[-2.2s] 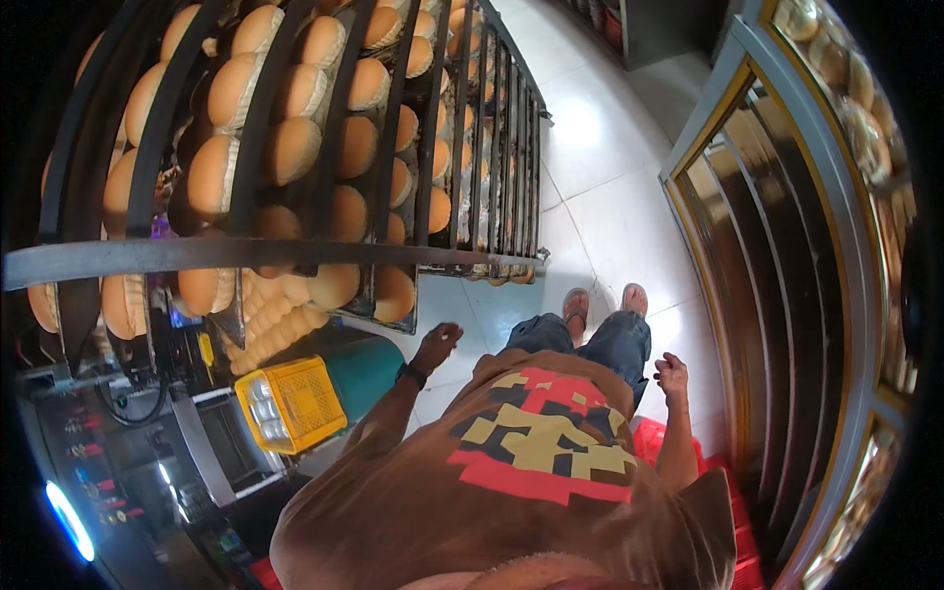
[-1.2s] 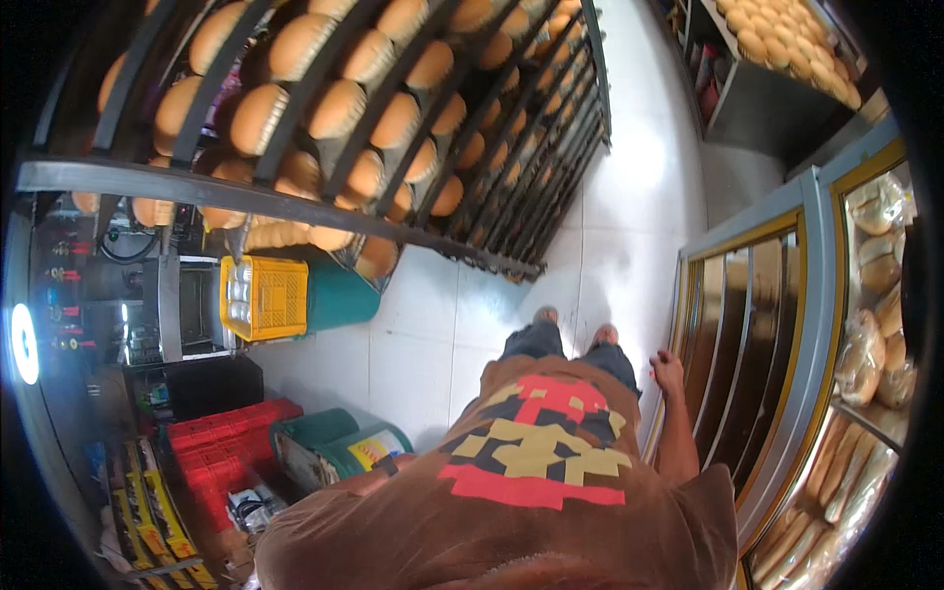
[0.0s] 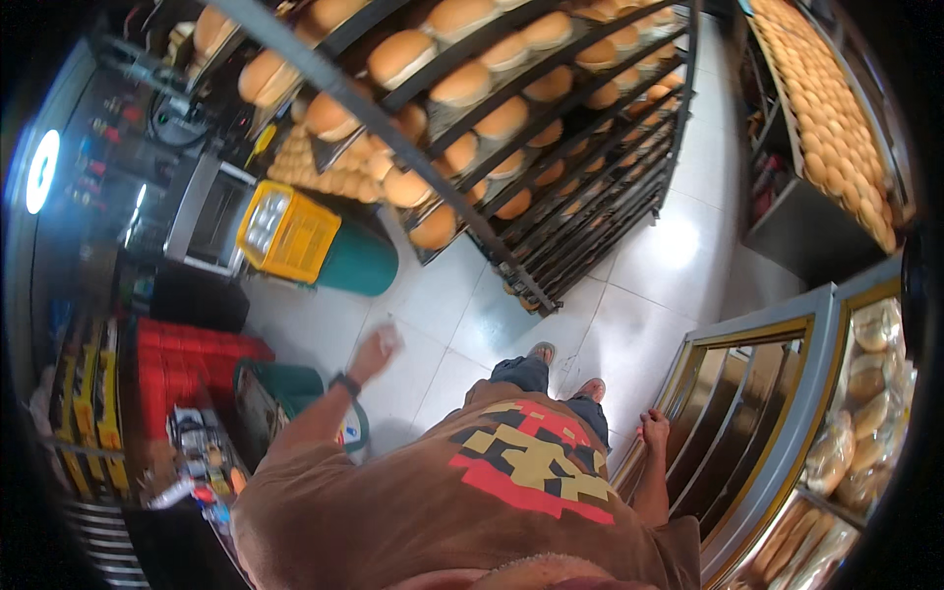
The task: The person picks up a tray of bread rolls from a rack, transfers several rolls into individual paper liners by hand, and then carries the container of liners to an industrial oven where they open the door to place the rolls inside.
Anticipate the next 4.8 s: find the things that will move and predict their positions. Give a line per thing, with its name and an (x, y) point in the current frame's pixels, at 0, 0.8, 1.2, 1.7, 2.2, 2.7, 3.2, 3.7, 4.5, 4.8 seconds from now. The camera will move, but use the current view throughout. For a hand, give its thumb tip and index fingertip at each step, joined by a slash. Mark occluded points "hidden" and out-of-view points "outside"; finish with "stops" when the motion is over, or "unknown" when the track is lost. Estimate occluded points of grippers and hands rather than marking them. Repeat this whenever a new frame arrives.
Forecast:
metal baking tray: hidden hidden hidden hidden (533, 243) (467, 261) (451, 307) (388, 325) (342, 364) (327, 386)
round golden bun: hidden hidden hidden hidden hidden (452, 293) (405, 346) (414, 352) (329, 277) (310, 292)
round golden bun: hidden hidden hidden hidden hidden (453, 270) (416, 337) (406, 364) (363, 328) (340, 344)
round golden bun: hidden hidden hidden hidden hidden (441, 258) (400, 331) (396, 390) (403, 356) (377, 365)
round golden bun: hidden hidden hidden hidden hidden (473, 271) (453, 332) (412, 318) (326, 324) (306, 350)
round golden bun: hidden hidden hidden hidden hidden (464, 246) (439, 310) (387, 334) (338, 358) (322, 380)
round golden bun: hidden hidden hidden hidden hidden (452, 234) (418, 302) (374, 360) (366, 386) (350, 399)
round golden bun: hidden hidden hidden hidden hidden (457, 216) (436, 274) (355, 329) (327, 402) (321, 421)
left hand: (390, 341)/(388, 333) (449, 137)/(453, 121) (412, 162)/(422, 142) (382, 340)/(379, 327) (382, 359)/(385, 353) (428, 228)/(439, 233) (383, 309)/(397, 313) (366, 399)/(377, 391) (400, 387)/(402, 386) (379, 388)/(375, 384)
right hand: (642, 415)/(649, 409) (603, 450)/(614, 448) (603, 427)/(614, 419) (543, 320)/(544, 319) (548, 279)/(550, 281) (469, 334)/(467, 336) (436, 395)/(437, 394) (472, 360)/(475, 359) (376, 278)/(376, 291) (345, 306)/(345, 316)

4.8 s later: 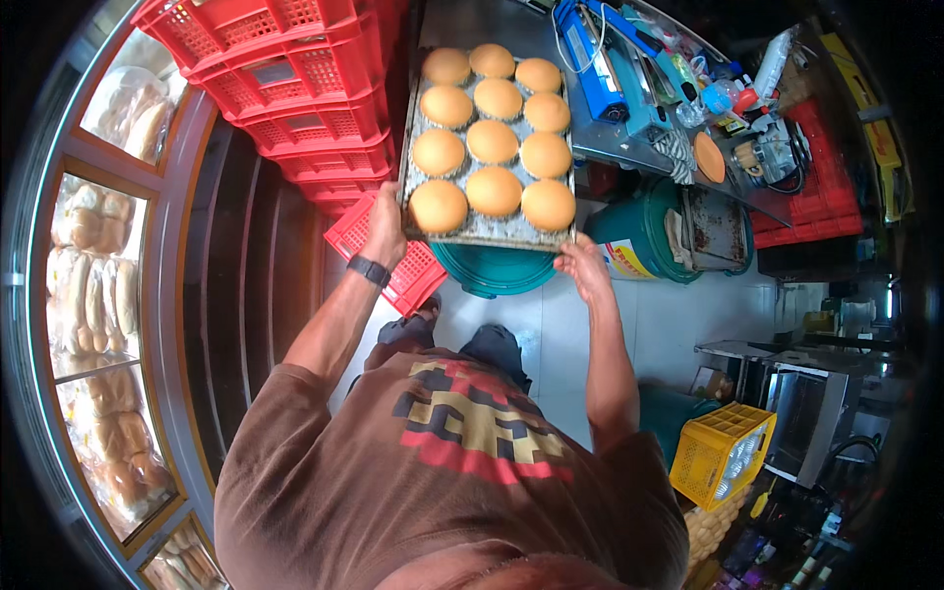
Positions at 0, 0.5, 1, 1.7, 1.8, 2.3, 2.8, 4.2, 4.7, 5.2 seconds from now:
fluted metal molds: hidden (521, 189) (505, 220) (465, 228) (451, 234) (450, 234) (452, 245) (432, 248) (442, 241) (459, 241)
round golden bun: (547, 205) (520, 180) (521, 218) (527, 184) stops
round golden bun: (494, 192) (483, 182) (483, 182) (483, 182) (483, 182) (485, 176) (469, 229) hidden (479, 175) (479, 175)
round golden bun: (546, 155) (524, 141) stops
left hand: (397, 184)/(417, 186) (474, 213)/(458, 178) (530, 241)/(504, 194) (420, 209)/(477, 197) (407, 215)/(464, 202) (425, 218)/(449, 206) (432, 224)/(442, 214) (402, 218)/(438, 216) (414, 213)/(450, 214) (435, 209)/(469, 210)
right hand: (562, 246)/(558, 236) (512, 197)/(521, 157) (517, 219)/(512, 199) (525, 195)/(534, 160) (518, 194)/(528, 153) (474, 200)/(477, 156) (467, 243)/(468, 204) (431, 218)/(435, 207) (453, 218)/(455, 207) (464, 216)/(459, 206)

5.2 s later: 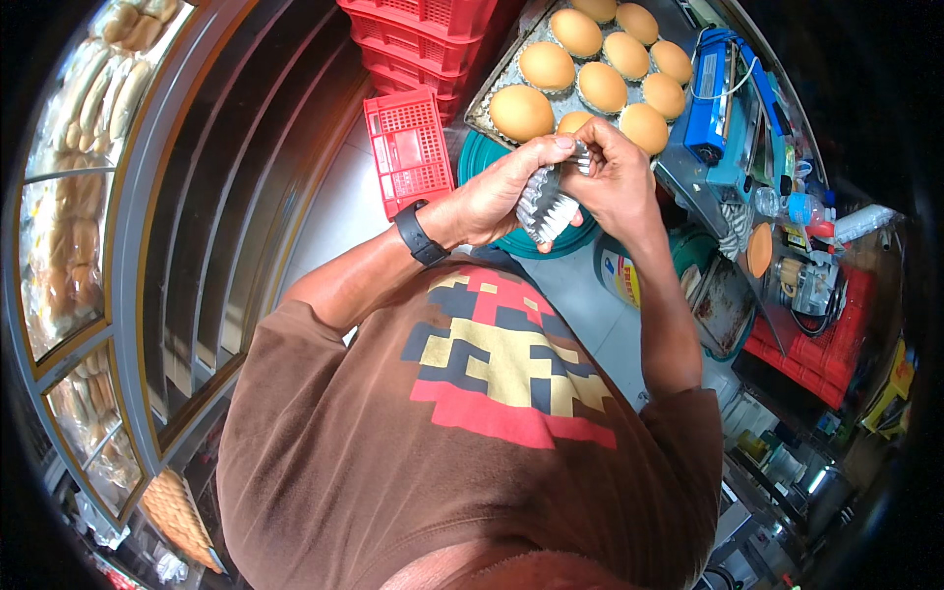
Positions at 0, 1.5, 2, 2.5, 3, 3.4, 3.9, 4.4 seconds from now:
fluted metal molds: (549, 195) (539, 186) (549, 187) (560, 202) (563, 193) (561, 203) (498, 184) (439, 212)
left hand: (562, 136)/(588, 165) (518, 146)/(572, 152) (526, 119)/(582, 158) (557, 135)/(597, 175) (550, 123)/(605, 171) (557, 138)/(596, 178) (474, 127)/(530, 153) (400, 173)/(458, 166)
right hand: (565, 167)/(567, 151) (548, 167)/(570, 131) (561, 162)/(564, 141) (579, 167)/(588, 154) (580, 175)/(593, 138) (563, 181)/(588, 133) (667, 204)/(668, 200) (681, 215)/(678, 208)

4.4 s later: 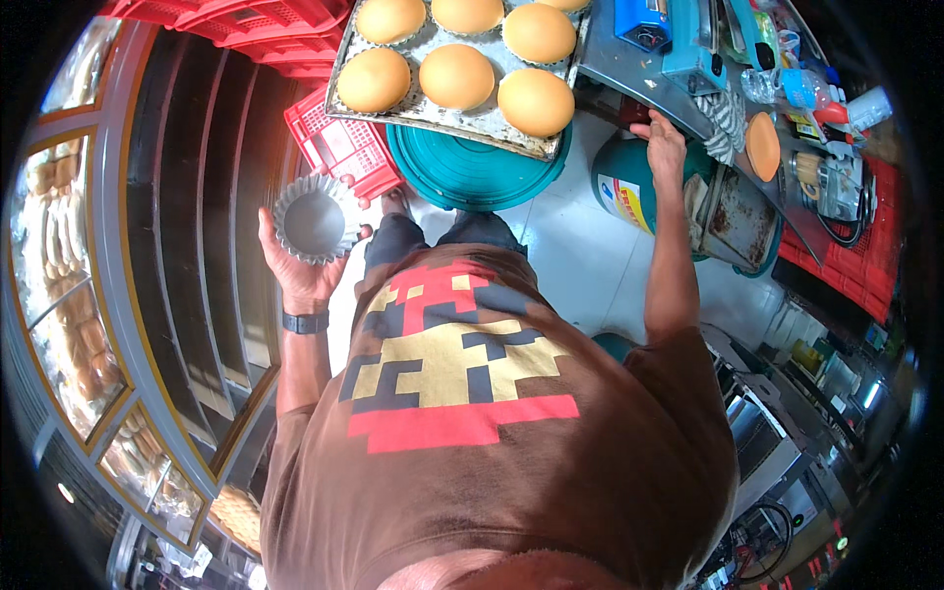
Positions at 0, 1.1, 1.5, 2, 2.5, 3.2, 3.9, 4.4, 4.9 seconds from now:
fluted metal molds: (316, 220) (330, 203) (332, 198) (334, 185) (338, 158) (282, 160) (289, 173) (306, 165) (327, 161)
round golden bun: (535, 102) (535, 102) (519, 107) (515, 114) stops
round golden bun: (373, 80) (373, 80) (373, 80) (387, 39) (348, 127) (379, 77) (381, 72) stops
left hand: (259, 205)/(327, 164) (301, 180)/(329, 164) (294, 176)/(328, 161) (303, 165)/(331, 141) (309, 127)/(338, 108) (220, 161)/(287, 104) (232, 156)/(288, 115) (254, 136)/(313, 108) (266, 130)/(327, 114)
right hand: (651, 121)/(649, 113) (447, 119)/(461, 47) (515, 130)/(533, 68) (365, 66)/(384, 18) (327, 153)/(333, 87) (357, 78)/(362, 36) (268, 159)/(241, 95) (283, 153)/(271, 77) (344, 122)/(340, 105)

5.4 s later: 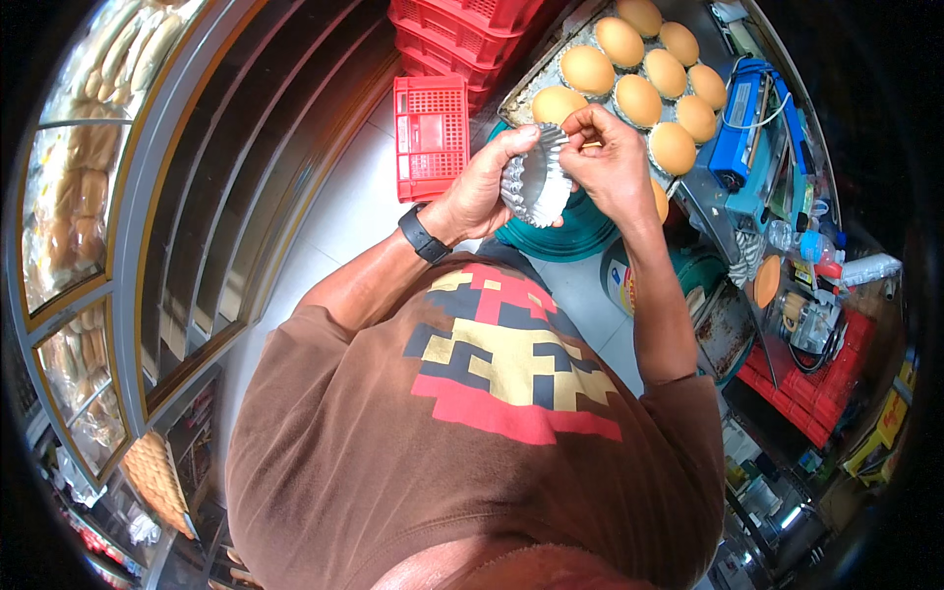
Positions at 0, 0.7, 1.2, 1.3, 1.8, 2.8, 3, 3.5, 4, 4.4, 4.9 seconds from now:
fluted metal molds: (537, 176) (474, 169) (581, 195) (592, 185) (612, 181) (610, 161) (615, 173) (621, 185) (625, 194) stops
round golden bun: (671, 147) (671, 147) (677, 153) (676, 158) (646, 186) (682, 157) stops
left hand: (527, 125)/(566, 141) (445, 134)/(479, 119) (584, 165)/(584, 145) (601, 157)/(596, 141) (644, 169)/(634, 143) (582, 97)/(631, 125) (607, 116)/(638, 138) (633, 138)/(651, 162) (637, 144)/(651, 164) (643, 148)/(658, 168) (635, 150)/(648, 162)
right hand: (557, 152)/(564, 135) (688, 216)/(703, 206) (666, 145)/(671, 123) (662, 163)/(668, 127) (630, 202)/(658, 152) (644, 147)/(650, 119) (638, 147)/(638, 128) (645, 160)/(649, 149) (644, 168)/(654, 157) (645, 181)/(650, 162) (635, 178)/(640, 160)

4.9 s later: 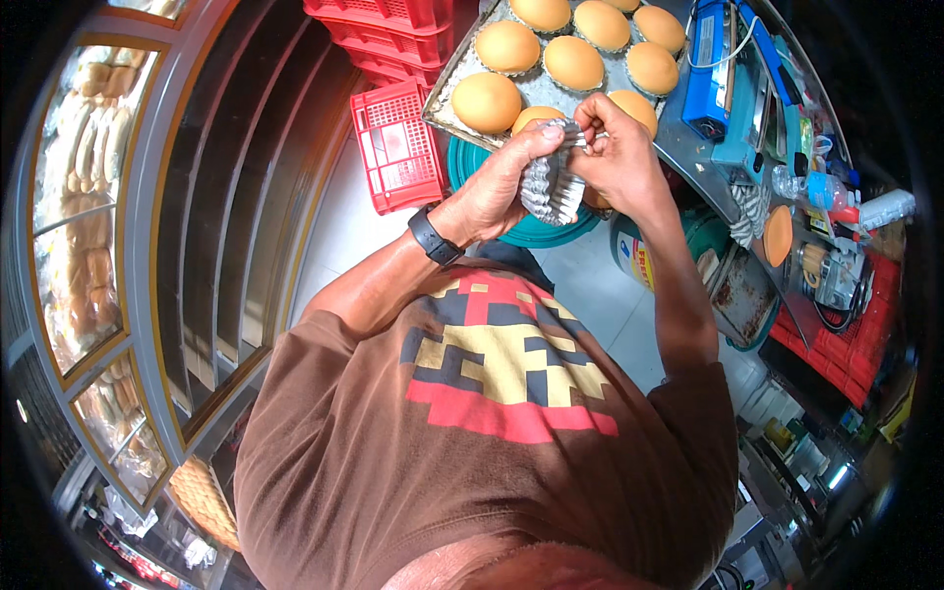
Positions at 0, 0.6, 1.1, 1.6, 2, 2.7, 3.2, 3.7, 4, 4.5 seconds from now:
fluted metal molds: (553, 174) (446, 152) (394, 175) (456, 175) (466, 154) (464, 125) (418, 144) (429, 121) (423, 95) (405, 105)
round golden bun: (572, 63) (572, 63) (572, 63) (592, 52) (516, 136) (566, 88) (559, 66) stops
round golden bun: (506, 46) (506, 46) (506, 46) (506, 46) (506, 46) (506, 46) (501, 45) (458, 97) (496, 48) (499, 37)
left hand: (547, 123)/(579, 131) (390, 107)/(463, 92) (338, 153)/(387, 121) (445, 152)/(455, 122) (485, 155)/(488, 100) (461, 110)/(465, 77) (366, 132)/(436, 82) (444, 104)/(447, 68) (409, 79)/(425, 51) (352, 92)/(420, 50)
right hand: (573, 152)/(574, 130) (703, 196)/(698, 183) (683, 162)/(697, 134) (559, 73)/(572, 33) (492, 181)/(492, 92) (540, 105)/(563, 53) (484, 59)/(501, 17) (442, 138)/(441, 72) (485, 64)/(497, 19) (522, 16)/outside

